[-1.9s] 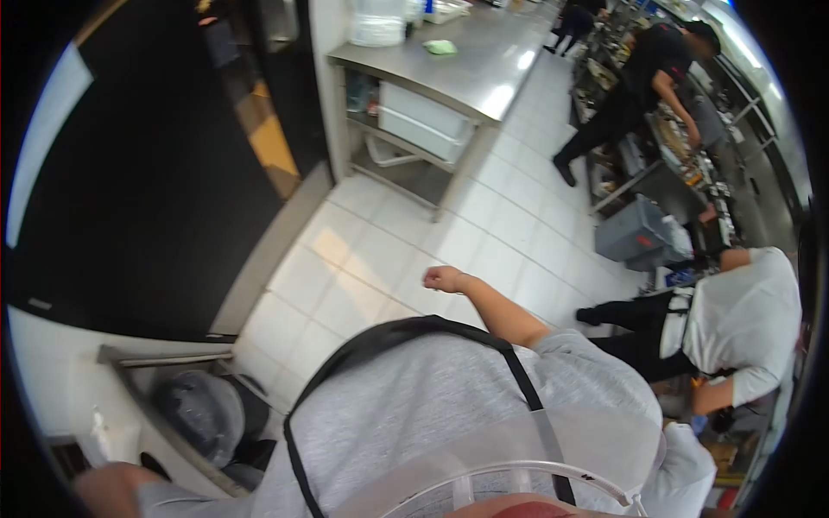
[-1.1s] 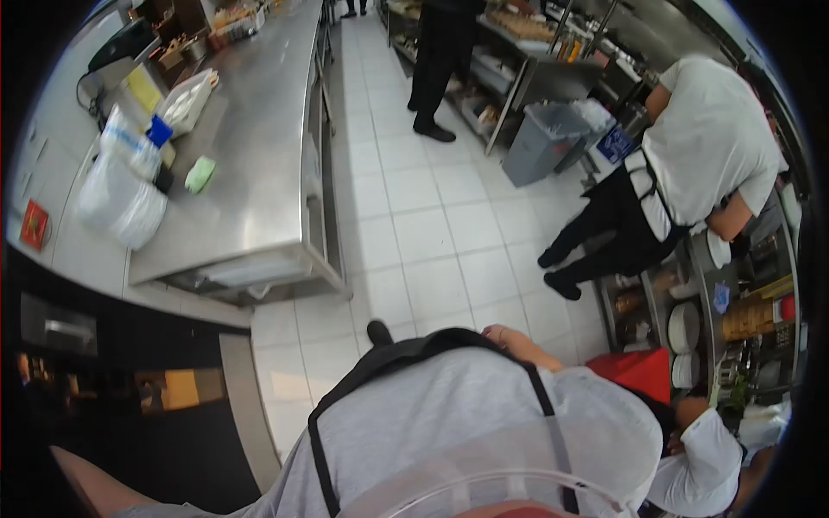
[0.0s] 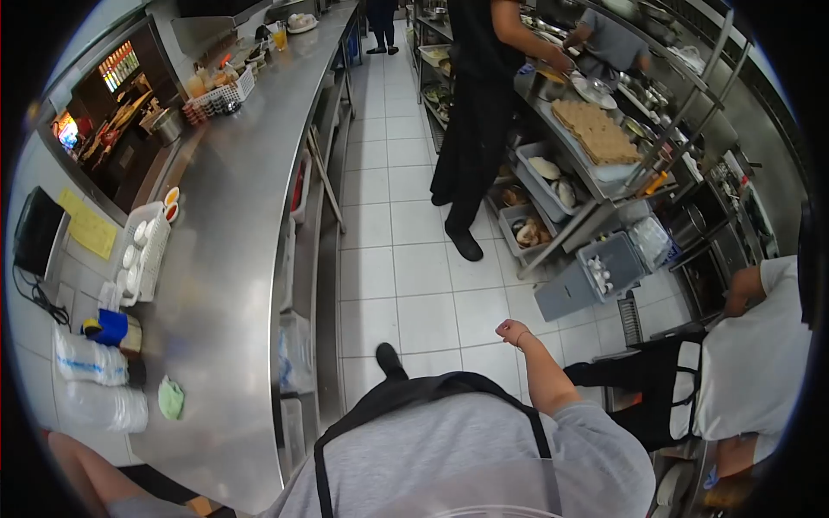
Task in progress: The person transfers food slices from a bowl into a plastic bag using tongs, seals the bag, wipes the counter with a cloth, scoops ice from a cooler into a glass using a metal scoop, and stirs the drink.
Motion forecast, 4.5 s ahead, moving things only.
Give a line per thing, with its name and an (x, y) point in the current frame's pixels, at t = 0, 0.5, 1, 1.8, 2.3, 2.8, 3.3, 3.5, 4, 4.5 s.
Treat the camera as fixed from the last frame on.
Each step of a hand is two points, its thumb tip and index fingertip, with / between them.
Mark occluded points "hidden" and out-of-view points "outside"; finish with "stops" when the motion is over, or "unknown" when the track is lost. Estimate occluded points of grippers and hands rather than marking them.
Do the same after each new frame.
green cloth: (171, 398) (171, 398) (171, 398) (181, 234) (283, 117) (278, 96) (278, 82) (276, 74) stops
right hand: (495, 331)/(499, 333) (485, 284)/(490, 290) (440, 159)/(441, 161) (368, 151)/(372, 153) (443, 141)/(446, 143) (396, 99)/(400, 103) (355, 38)/(355, 37) (336, 18)/(334, 16) (314, 21)/(311, 21) (321, 18)/(320, 18)

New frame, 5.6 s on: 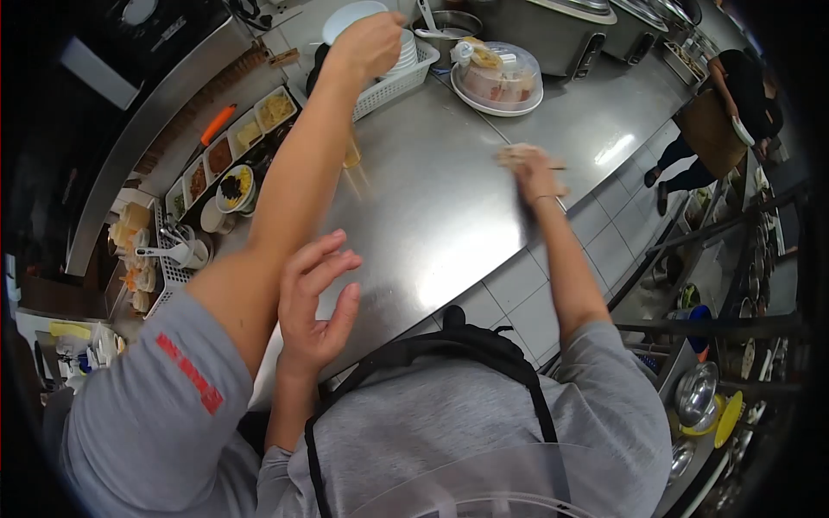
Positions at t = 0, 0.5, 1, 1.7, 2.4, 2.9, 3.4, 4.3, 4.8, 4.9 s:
beige cloth: (528, 166) (437, 286) (475, 169) (424, 89) (323, 250) (566, 151) (564, 144) (296, 280) (352, 169) (354, 170)
glass of orange drink: (351, 153) (351, 153) (351, 153) (351, 153) (351, 153) (347, 124) (411, 91) (418, 92) stops
left hand: (353, 285)/(350, 256) (324, 352)/(326, 339) (318, 342)/(317, 332) (332, 305)/(330, 295) (320, 183)/(301, 166) (361, 150)/(336, 137) (419, 119)/(393, 100) (279, 264)/(272, 235) (304, 278)/(292, 255) (323, 272)/(301, 248)
right hand: (519, 167)/(522, 159) (449, 299)/(435, 289) (473, 181)/(476, 157) (423, 94)/(429, 79) (329, 276)/(310, 260) (556, 146)/(568, 134) (550, 140)/(560, 126) (308, 286)/(286, 271) (350, 181)/(344, 159) (352, 183)/(347, 160)

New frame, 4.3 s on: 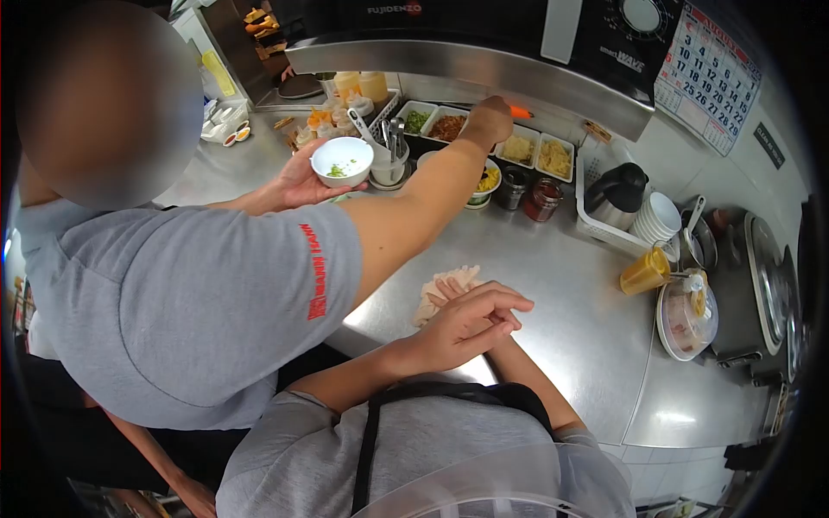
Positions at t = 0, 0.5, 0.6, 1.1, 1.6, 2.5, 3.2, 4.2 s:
beige cloth: (446, 293) (560, 270) (561, 272) (550, 319) (627, 320) (590, 392) (676, 430) (680, 372)
left hand: (507, 325)/(527, 304) (483, 329)/(495, 306) (485, 327)/(494, 297) (490, 338)/(502, 312) (489, 338)/(503, 316) (510, 334)/(523, 312) (513, 330)/(524, 311) (679, 413)/(690, 405)
right hand: (448, 306)/(447, 278) (550, 276)/(563, 257) (550, 279)/(564, 260) (564, 324)/(570, 308) (620, 330)/(634, 317) (587, 400)/(594, 392) (672, 422)/(682, 426) (677, 395)/(683, 377)

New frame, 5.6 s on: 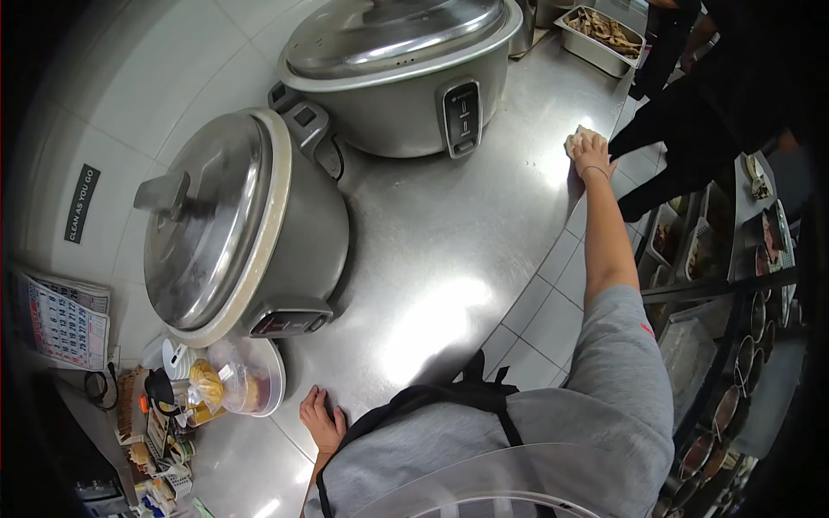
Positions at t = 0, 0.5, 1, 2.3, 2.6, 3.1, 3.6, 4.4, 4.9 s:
beige cloth: (580, 142) (387, 310) (282, 441) (282, 441) (282, 441) (282, 441) (282, 441) hidden hidden
blue plastic bin: hidden hidden hidden (477, 308) (473, 299) (467, 297) (527, 343) (544, 364) (542, 361)
blue hinged bin lid: hidden hidden hidden hidden hidden (462, 290) (534, 345) (556, 370) (554, 370)
left hand: (335, 409)/(322, 392) (339, 412)/(320, 397) (338, 415)/(317, 399) (443, 426)/(445, 396) (482, 358)/(492, 329) (481, 354)/(493, 327) (511, 372)/(513, 353) (531, 363)/(529, 339) (545, 396)/(555, 372)
right hand: (571, 152)/(575, 136) (386, 336)/(379, 322) (471, 162)/(459, 142) (475, 324)/(475, 325) (484, 300)/(474, 306) (512, 316)/(494, 322) (594, 373)/(578, 373) (581, 400)/(583, 404) (563, 399)/(568, 408)

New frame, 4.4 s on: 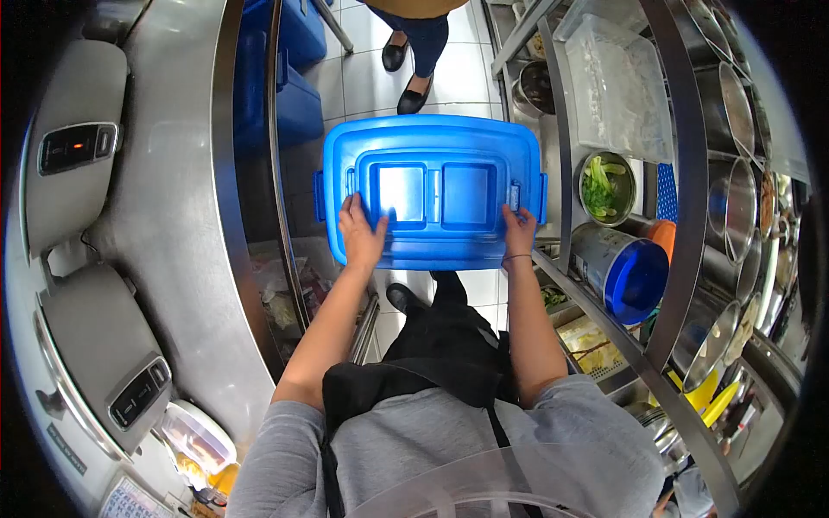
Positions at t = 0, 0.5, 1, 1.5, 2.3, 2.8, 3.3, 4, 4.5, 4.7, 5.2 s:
blue hinged bin lid: (433, 197) (428, 195) (428, 196) (426, 193) (299, 214) (262, 262) (246, 304) (244, 299) (242, 283) stops
metal scoop: hidden hidden hidden hidden (419, 175) hidden hidden (414, 202) (424, 190) (428, 190) (428, 196)
left hand: (385, 217)/(357, 195) (437, 240)/(424, 203) (433, 234)/(423, 196) (438, 242)/(432, 206) (293, 252)/(251, 215) (238, 308)/(220, 294) (258, 300)/(242, 299) (256, 310)/(239, 307) stops
right hand: (506, 205)/(519, 206) (485, 217)/(505, 221) (490, 204)/(523, 200) (493, 202)/(526, 194) (418, 212)/(419, 210) (401, 194)/(399, 191) (400, 204)/(401, 200) (426, 186)/(427, 182) (466, 169)/(468, 165) (462, 169)/(464, 165) (455, 168)/(458, 164)

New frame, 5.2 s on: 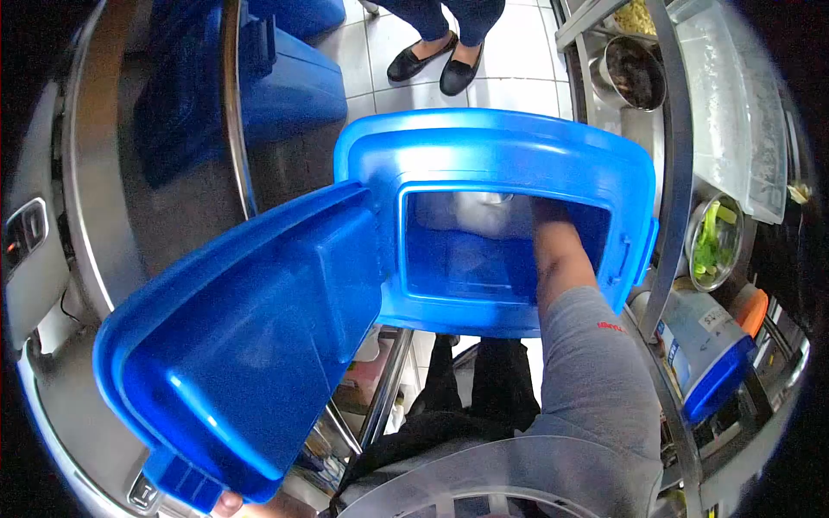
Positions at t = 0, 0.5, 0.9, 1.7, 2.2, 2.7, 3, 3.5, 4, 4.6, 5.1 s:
blue hinged bin lid: (244, 347) (291, 315) (278, 299) (421, 389) stops
metal scoop: (483, 205) (466, 215) (513, 253) outside outside outside outside outside outside stops
left hand: (257, 426)/(233, 393) outside/(156, 377) (219, 506)/(143, 408) outside outside outside stops
right hand: (520, 171)/(523, 165) (521, 217)/(526, 206) (586, 277)/(591, 259) unknown

